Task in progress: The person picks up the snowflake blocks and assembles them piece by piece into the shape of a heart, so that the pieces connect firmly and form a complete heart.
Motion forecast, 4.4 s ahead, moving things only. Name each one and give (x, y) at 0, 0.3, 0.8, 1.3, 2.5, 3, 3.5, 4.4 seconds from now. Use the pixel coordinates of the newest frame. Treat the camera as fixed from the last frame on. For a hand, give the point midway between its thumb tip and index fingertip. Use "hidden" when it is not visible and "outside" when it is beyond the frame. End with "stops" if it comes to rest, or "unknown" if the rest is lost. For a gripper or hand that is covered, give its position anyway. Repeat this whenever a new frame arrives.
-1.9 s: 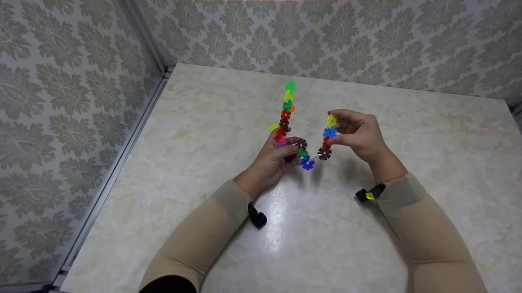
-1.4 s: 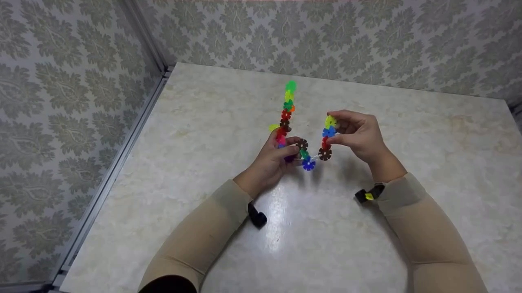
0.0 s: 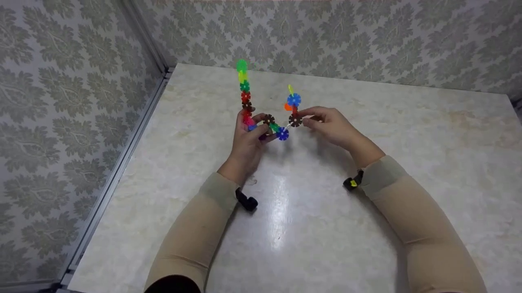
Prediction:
multicolored snowflake block chain: (269, 120) (259, 115) (259, 115) (271, 121) (296, 139) (296, 141) (294, 137) (298, 143)
yellow snowflake block: hidden hidden hidden (319, 117) (337, 106) (335, 110) (333, 108) (324, 116)
left hand: (257, 114) (248, 109) (247, 109) (259, 114) (284, 130) (284, 130) (282, 128) (287, 133)
right hand: (295, 115) (278, 124) (278, 128) (312, 118) (332, 100) (332, 104) (324, 109) (316, 117)

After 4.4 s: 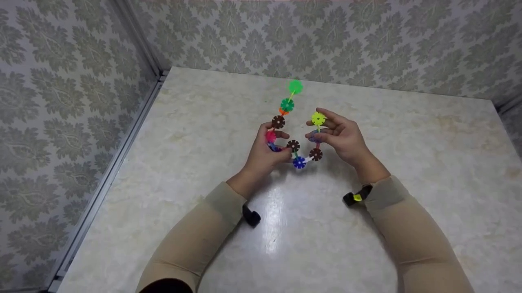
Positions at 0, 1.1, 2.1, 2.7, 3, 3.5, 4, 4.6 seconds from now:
yellow snowflake block: (318, 119) (319, 121) (317, 125) (319, 121) (321, 118) (321, 109) (318, 104) (317, 104)
right hand: (311, 121) (311, 123) (311, 126) (315, 121) (319, 116) (324, 112) (308, 117) (281, 113)

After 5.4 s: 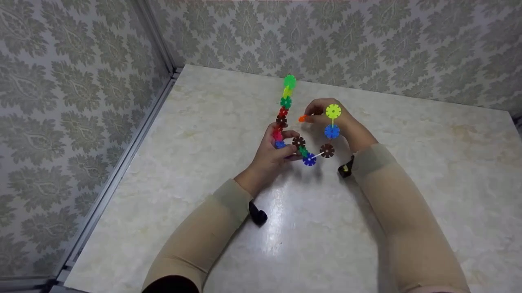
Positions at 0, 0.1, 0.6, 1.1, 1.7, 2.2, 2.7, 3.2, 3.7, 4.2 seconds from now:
multicolored snowflake block chain: (299, 142) (298, 142) (301, 146) (304, 148) (304, 149) (303, 147) (303, 146) (305, 149) (310, 156) (316, 167)
yellow snowflake block: (333, 112) (333, 112) (338, 117) (341, 120) (342, 122) (342, 121) (343, 121) (343, 125) (354, 134) (362, 151)
orange snowflake block: (303, 119) (310, 115) (348, 107) (347, 107) (346, 110) (345, 108) (344, 108) (345, 112) (359, 121) (371, 139)
left hand: (287, 134) (288, 135) (291, 137) (292, 138) (292, 139) (292, 138) (291, 137) (294, 139) (301, 148) (307, 160)
right hand: (299, 116) (307, 112) (341, 103) (343, 103) (341, 104) (340, 105) (333, 113) (333, 119) (345, 127) (355, 142)

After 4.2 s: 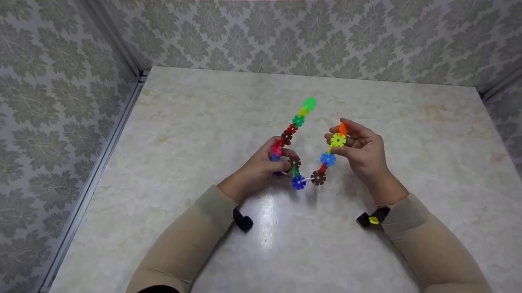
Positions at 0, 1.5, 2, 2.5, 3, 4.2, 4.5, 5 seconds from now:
multicolored snowflake block chain: (294, 161) (296, 165) (296, 166) (298, 164) (302, 167) (301, 171) stops
yellow snowflake block: (338, 141) (334, 142) (335, 144) (334, 137) (330, 143) (329, 148) stops
orange snowflake block: (343, 129) (339, 131) (338, 132) (335, 127) (332, 131) (331, 136) stops

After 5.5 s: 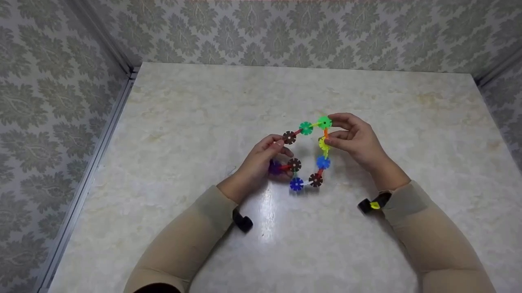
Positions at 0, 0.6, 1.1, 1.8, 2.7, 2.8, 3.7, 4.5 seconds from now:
multicolored snowflake block chain: (294, 164) (292, 163) (290, 159) (293, 141) (288, 127) (287, 124) (282, 110) (296, 112)
yellow snowflake block: (324, 144) (322, 146) (325, 147) (330, 136) (324, 133) (324, 132) (306, 139) (296, 147)
orange snowflake block: (325, 134) (325, 136) (328, 137) (335, 128) (331, 126) (330, 126) (316, 138) (304, 151)
left hand: (282, 141) (281, 139) (282, 139) (276, 135) (274, 134) (273, 132) (263, 121) (269, 114)
right hand: (322, 127) (321, 129) (323, 131) (332, 122) (331, 120) (333, 118) (325, 137) (311, 156)

